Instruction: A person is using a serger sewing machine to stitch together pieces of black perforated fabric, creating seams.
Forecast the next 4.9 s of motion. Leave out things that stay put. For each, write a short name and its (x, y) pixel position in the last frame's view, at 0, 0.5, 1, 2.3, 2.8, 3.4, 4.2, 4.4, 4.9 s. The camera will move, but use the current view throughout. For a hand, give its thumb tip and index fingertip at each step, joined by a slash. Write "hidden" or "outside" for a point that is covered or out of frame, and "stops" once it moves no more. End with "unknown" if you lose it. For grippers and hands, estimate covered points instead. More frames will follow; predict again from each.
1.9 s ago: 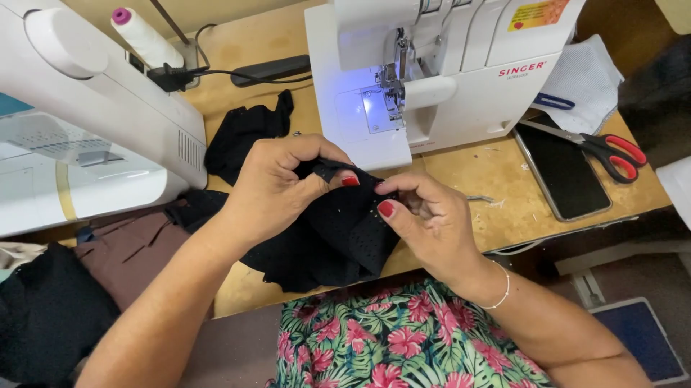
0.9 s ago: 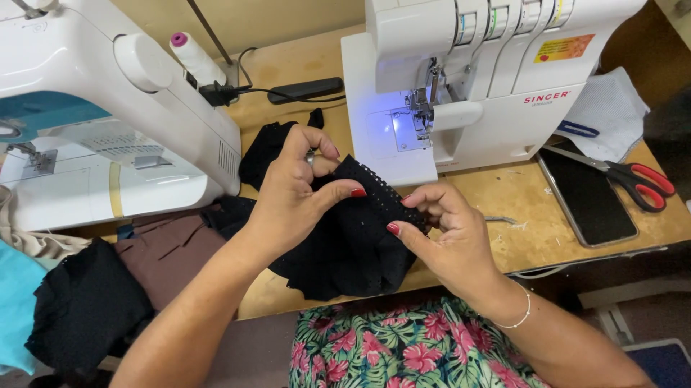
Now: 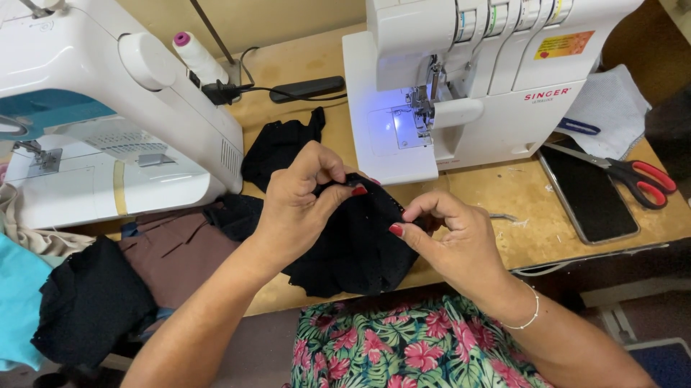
black perforated fabric: (348, 239) (345, 240) (348, 238) (359, 251) (351, 253) (315, 211) (317, 209) (321, 205) (323, 199)
left hand: (348, 183)/(334, 180) (348, 182)/(355, 176) (351, 178)/(361, 176) (401, 150)/(416, 150) (409, 176)/(425, 171) (419, 293)/(415, 177) (437, 282)/(428, 166) (432, 286)/(432, 176) (432, 283)/(436, 175)
right hand: (398, 227)/(407, 220) (394, 220)/(405, 206) (398, 219)/(405, 216) (422, 232)/(397, 225) (423, 236)/(413, 217) (424, 151)/(439, 156) (432, 160)/(448, 164) (430, 243)/(433, 201) (453, 253)/(435, 205)

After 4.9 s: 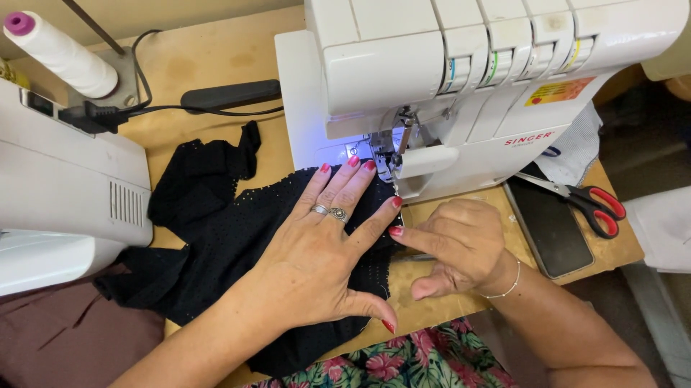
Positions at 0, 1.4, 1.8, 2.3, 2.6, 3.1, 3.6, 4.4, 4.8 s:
black perforated fabric: (259, 237) (264, 240) (259, 237) (260, 222) (258, 225) (260, 220) (257, 212) (281, 263) (284, 251)
left hand: (395, 331)/(395, 201) (365, 213)/(377, 203) (380, 215)/(383, 214) (398, 331)/(386, 222) (391, 332)/(386, 215) (391, 315)/(382, 198) (382, 292)/(378, 185) (372, 224)/(351, 131) (372, 204)/(355, 119)
right hand: (417, 297)/(394, 233) (373, 255)/(386, 273) (368, 247)/(381, 275) (373, 252)/(383, 276) (374, 256)/(383, 276) (375, 258)/(382, 275) (374, 270)/(383, 287) (361, 283)/(353, 287) (353, 291)/(366, 305)

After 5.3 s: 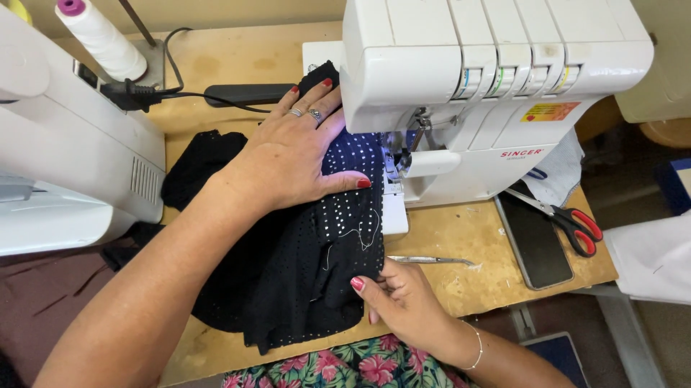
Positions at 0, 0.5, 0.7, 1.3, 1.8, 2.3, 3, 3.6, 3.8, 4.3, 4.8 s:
black perforated fabric: (289, 235) (292, 220) (294, 217) (277, 203) (277, 203) (265, 203) (263, 211) (265, 207) (265, 203) (261, 205) (260, 206)
left hand: (369, 182)/(359, 102) (350, 156)/(334, 86) (346, 141)/(327, 83) (281, 228)/(278, 228) (288, 248)/(290, 249) (315, 276)/(295, 272) (347, 239)/(364, 239) (365, 235)/(355, 242) (357, 234)/(342, 239) (356, 230)/(348, 223) (356, 225)/(363, 219)
right hand: (355, 281)/(356, 291) (366, 260)/(369, 269) (376, 251)/(374, 254) (357, 244)/(364, 220) (365, 230)/(362, 228) (362, 226)/(359, 225) (371, 220)/(362, 218) (374, 224)/(363, 221) (375, 229)/(368, 226) (374, 236)/(368, 229) (373, 242)/(367, 226)

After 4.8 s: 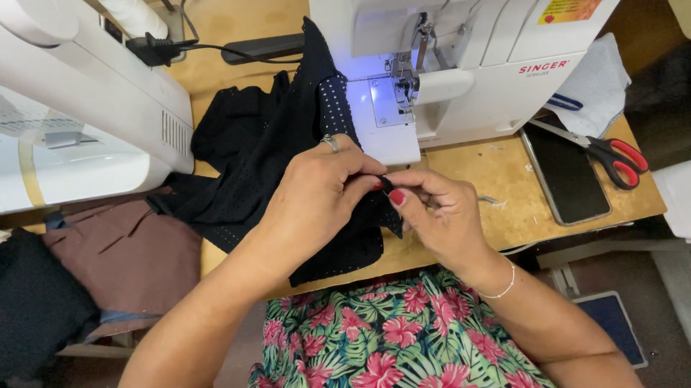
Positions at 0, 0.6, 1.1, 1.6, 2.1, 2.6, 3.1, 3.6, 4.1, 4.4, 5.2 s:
black perforated fabric: (281, 164) (331, 204) (302, 185) (308, 181) (299, 182) (289, 181) (293, 179) (294, 180) (296, 177) (298, 173) (305, 178)
left hand: (375, 177)/(383, 172) (341, 90)/(354, 93) (405, 130)/(403, 132) (407, 131)/(425, 123) (413, 209)/(406, 160) (413, 245)/(412, 164) (416, 258)/(415, 164) (417, 258)/(417, 162) (415, 254)/(416, 157) (415, 250)/(416, 153) (404, 242)/(420, 152)
right hand: (394, 195)/(388, 180) (396, 159)/(381, 121) (417, 200)/(406, 165) (414, 200)/(410, 170) (429, 199)/(421, 180) (412, 195)/(419, 152) (417, 207)/(421, 154) (425, 209)/(425, 154) (424, 225)/(427, 181) (421, 223)/(426, 178) (413, 216)/(426, 171)

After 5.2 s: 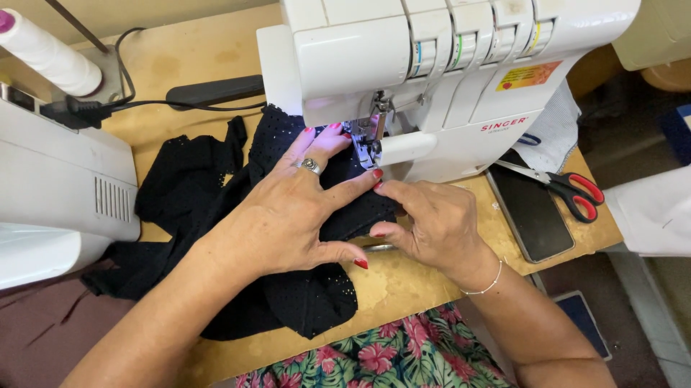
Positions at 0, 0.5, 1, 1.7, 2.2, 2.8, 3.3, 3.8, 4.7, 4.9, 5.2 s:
black perforated fabric: (259, 205) (285, 209) (264, 201) (262, 199) (260, 201) (262, 201) (255, 196) (250, 197) (248, 243) (251, 254) (273, 254)
left hand: (366, 261)/(375, 170) (321, 208)/(324, 149) (355, 200)/(363, 182) (363, 212)/(370, 206) (374, 295)/(370, 218) (363, 308)/(372, 212) (359, 292)/(370, 198) (357, 277)/(364, 187) (355, 231)/(357, 162) (355, 206)/(343, 143) (365, 196)/(349, 114)
right hand: (372, 236)/(383, 188) (367, 240)/(379, 206) (366, 236)/(379, 208) (373, 237)/(381, 209) (387, 258)/(382, 207) (388, 265)/(387, 206) (379, 254)/(383, 194) (377, 247)/(381, 183) (454, 227)/(458, 228) (469, 224)/(477, 225) (545, 207)/(546, 211)

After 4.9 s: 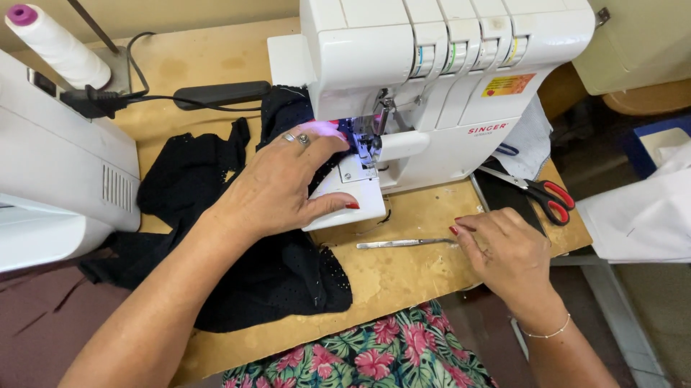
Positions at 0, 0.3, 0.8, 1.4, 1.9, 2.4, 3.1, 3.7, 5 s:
black perforated fabric: (259, 242) (277, 246) (261, 240) (254, 246) (218, 254) (196, 258) (228, 221) (225, 232) (210, 228)
blue thread snips: (507, 150) (507, 150) (498, 137) (525, 116) (360, 173) (345, 157) (344, 288) (314, 294) (302, 269)
left hand: (355, 201)/(346, 145) (363, 196)/(350, 122) (338, 171)/(310, 122) (294, 132)/(274, 108) (297, 144)/(288, 161) (291, 179)/(286, 181) (299, 283)/(289, 273) (283, 320)/(284, 318) (287, 298)/(279, 242)
right hand: (456, 224)/(463, 225) (521, 209)/(523, 212) (506, 140)/(493, 128) (544, 130)/(524, 98) (365, 177)/(374, 145) (358, 163)/(367, 138) (346, 285)/(331, 276) (311, 291)/(287, 263) (327, 265)/(327, 244)

